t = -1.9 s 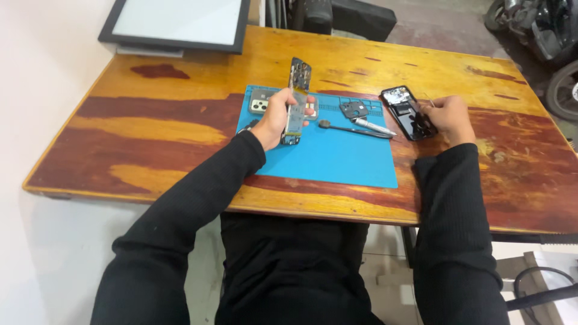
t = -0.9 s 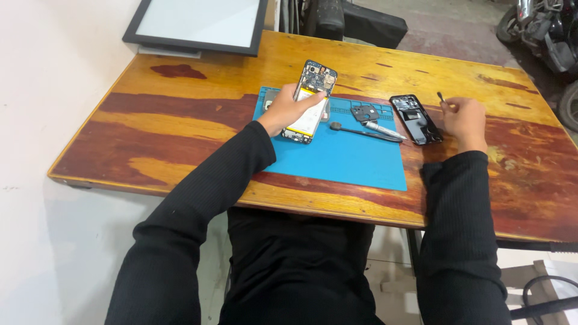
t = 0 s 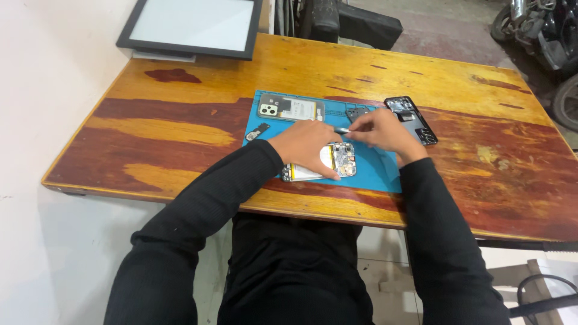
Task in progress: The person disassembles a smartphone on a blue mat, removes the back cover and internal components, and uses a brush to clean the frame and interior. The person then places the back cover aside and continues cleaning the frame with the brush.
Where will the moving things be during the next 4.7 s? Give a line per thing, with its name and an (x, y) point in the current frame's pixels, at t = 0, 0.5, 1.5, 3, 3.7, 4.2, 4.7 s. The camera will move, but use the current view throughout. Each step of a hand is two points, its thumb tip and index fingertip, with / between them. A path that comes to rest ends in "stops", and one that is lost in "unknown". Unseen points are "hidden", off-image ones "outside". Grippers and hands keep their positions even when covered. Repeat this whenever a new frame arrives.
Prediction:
black hollow phone frame: (411, 120) (411, 120) (423, 86) (309, 110) stops
black cleaning brush: (366, 133) (366, 133) (366, 133) (366, 101) (352, 101) stops
left hand: (334, 181)/(337, 141) (335, 178)/(336, 143) (323, 102)/(321, 98) (301, 81)/(317, 108) (302, 80)/(325, 95) (308, 82)/(331, 96) (303, 80)/(334, 87)
right hand: (351, 137)/(349, 133) (344, 139)/(344, 131) (438, 89)/(441, 92) (367, 94)/(366, 92) (358, 103)/(355, 106) (359, 101)/(353, 115) (359, 99)/(359, 116)

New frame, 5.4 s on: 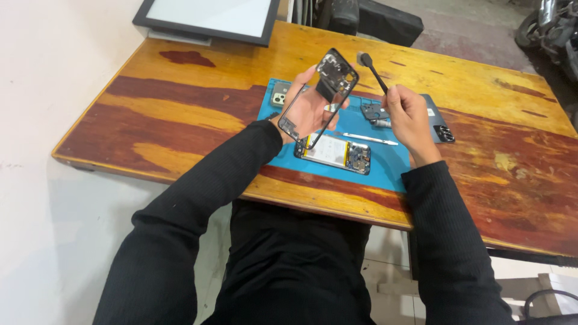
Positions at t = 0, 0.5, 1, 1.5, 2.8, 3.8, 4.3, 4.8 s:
black hollow phone frame: (319, 98) (328, 104) (331, 105) (330, 102) (315, 84) (331, 134) (363, 119) (377, 103)
black cleaning brush: (384, 86) (377, 92) (376, 91) (376, 91) (345, 122) (340, 120) (358, 107) (370, 84)
left hand: (310, 65)/(348, 85) (321, 78)/(346, 91) (331, 91)/(348, 83) (333, 94)/(347, 76) (314, 72)/(326, 61) (317, 65)/(347, 64) (331, 90)/(353, 80) (353, 147)/(336, 74)
right hand: (390, 89)/(385, 108) (382, 95)/(379, 108) (380, 93)/(379, 110) (381, 92)/(382, 108) (353, 123)/(367, 132) (348, 120)/(362, 131) (363, 103)/(368, 109) (380, 88)/(380, 98)

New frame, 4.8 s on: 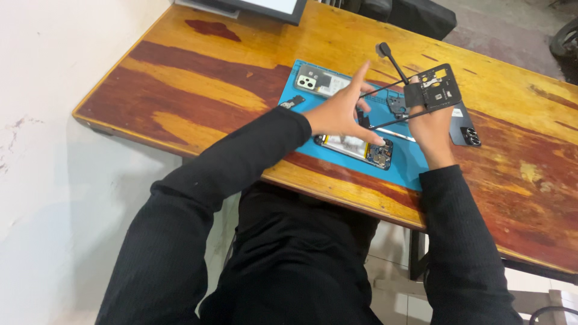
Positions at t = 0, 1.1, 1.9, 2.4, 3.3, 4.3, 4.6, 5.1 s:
black hollow phone frame: (407, 97) (379, 46) (369, 75) (380, 89) (384, 84) (384, 85) (385, 83) (387, 75)
black cleaning brush: (403, 77) (374, 97) (391, 90) (392, 104) (418, 88) (434, 76) (427, 75) (439, 66)
left hand: (376, 141)/(366, 63) (346, 54)/(384, 74) (347, 61)/(377, 61) (339, 56)/(385, 67) (350, 60)/(379, 59) (362, 75)/(376, 59) (363, 72)/(379, 61) (361, 72)/(375, 59)
right hand: (412, 82)/(410, 93) (382, 102)/(393, 120) (397, 95)/(403, 107) (398, 102)/(406, 111) (428, 89)/(436, 104) (442, 74)/(435, 100) (437, 75)/(430, 106) (446, 73)/(440, 103)

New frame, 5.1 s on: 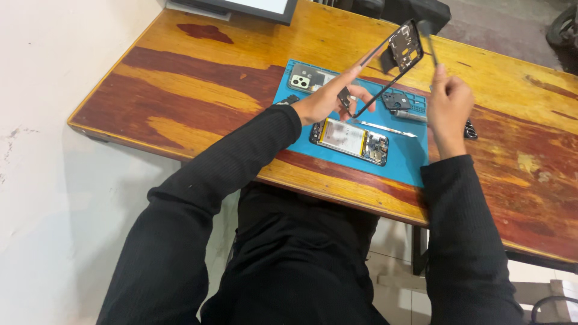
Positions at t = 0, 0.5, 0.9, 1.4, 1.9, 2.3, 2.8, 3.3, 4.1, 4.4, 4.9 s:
black hollow phone frame: (381, 70) (374, 58) (366, 55) (373, 76) (362, 72) (357, 72) (358, 70) (361, 71) (361, 75) (362, 76) (364, 80)
black cleaning brush: (434, 60) (432, 61) (403, 74) (407, 77) (411, 72) (404, 75) (404, 76) (400, 81) (396, 82) (396, 80) (414, 69)
left hand: (356, 68)/(369, 54) (365, 90)/(363, 38) (353, 93)/(369, 59) (354, 65)/(374, 52) (344, 56)/(360, 47) (343, 57)/(360, 53) (340, 54)/(354, 42) (343, 55)/(362, 52) (343, 57)/(367, 60) (347, 59)/(367, 61) (351, 62)/(366, 58)
right hand: (441, 66)/(436, 97) (440, 67)/(432, 99) (413, 78)/(408, 102) (412, 77)/(417, 103) (418, 75)/(423, 102) (411, 79)/(421, 106) (410, 78)/(420, 105) (407, 84)/(418, 108) (403, 85)/(414, 107) (402, 82)/(417, 103) (421, 72)/(430, 97)

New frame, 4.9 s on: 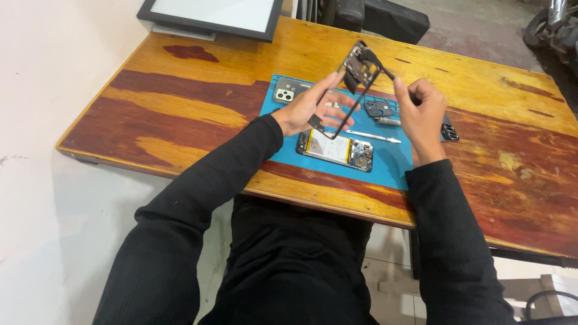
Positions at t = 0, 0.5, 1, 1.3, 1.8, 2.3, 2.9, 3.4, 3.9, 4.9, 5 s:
black hollow phone frame: (345, 90) (340, 80) (340, 82) (344, 86) (341, 75) (329, 59) (341, 62) (346, 88) (351, 91) (341, 77) (340, 78)
black cleaning brush: (392, 78) (396, 75) (394, 79) (387, 86) (378, 91) (363, 109) (341, 117) (358, 96) (395, 72) (387, 78) (386, 78)
left hand: (331, 74)/(346, 69) (327, 69)/(340, 60) (331, 68)/(348, 69) (339, 80)/(345, 59) (332, 74)/(336, 52) (320, 58)/(322, 34) (310, 55)/(334, 45) (325, 74)/(347, 73) (331, 75)/(348, 68) (346, 96)/(329, 53) (345, 97)/(332, 59)
right hand: (398, 80)/(409, 103) (402, 78)/(412, 100) (397, 82)/(406, 101) (390, 87)/(393, 111) (381, 95)/(385, 117) (366, 112)/(378, 129) (343, 119)/(358, 134) (363, 103)/(376, 97) (400, 75)/(405, 99) (392, 82)/(396, 106) (390, 83)/(396, 107)

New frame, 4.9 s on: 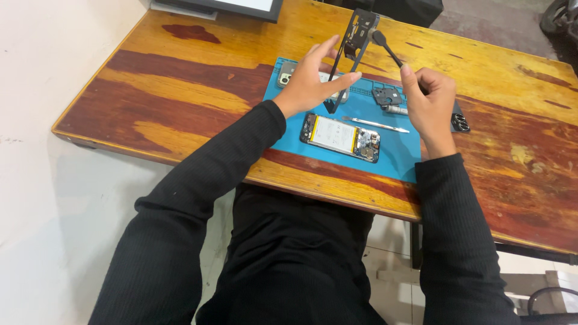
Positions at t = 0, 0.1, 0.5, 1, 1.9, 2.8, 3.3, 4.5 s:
black hollow phone frame: (350, 61) (350, 62) (347, 60) (344, 61) (340, 91) (341, 91) (337, 87) (325, 67)
black cleaning brush: (400, 63) (399, 63) (398, 66) (405, 61) (385, 69) (381, 78) (399, 68) (375, 88)
left hand: (355, 81)/(339, 35) (354, 83)/(342, 41) (355, 80)/(338, 37) (342, 61)/(344, 55) (334, 45)/(367, 55) (336, 50)/(363, 51) (330, 47)/(358, 46) (312, 31)/(334, 35)
right hand: (406, 68)/(408, 94) (403, 69)/(408, 95) (404, 70)/(411, 97) (410, 66)/(410, 89) (392, 74)/(401, 98) (385, 83)/(398, 103) (403, 72)/(410, 96) (380, 92)/(387, 110)

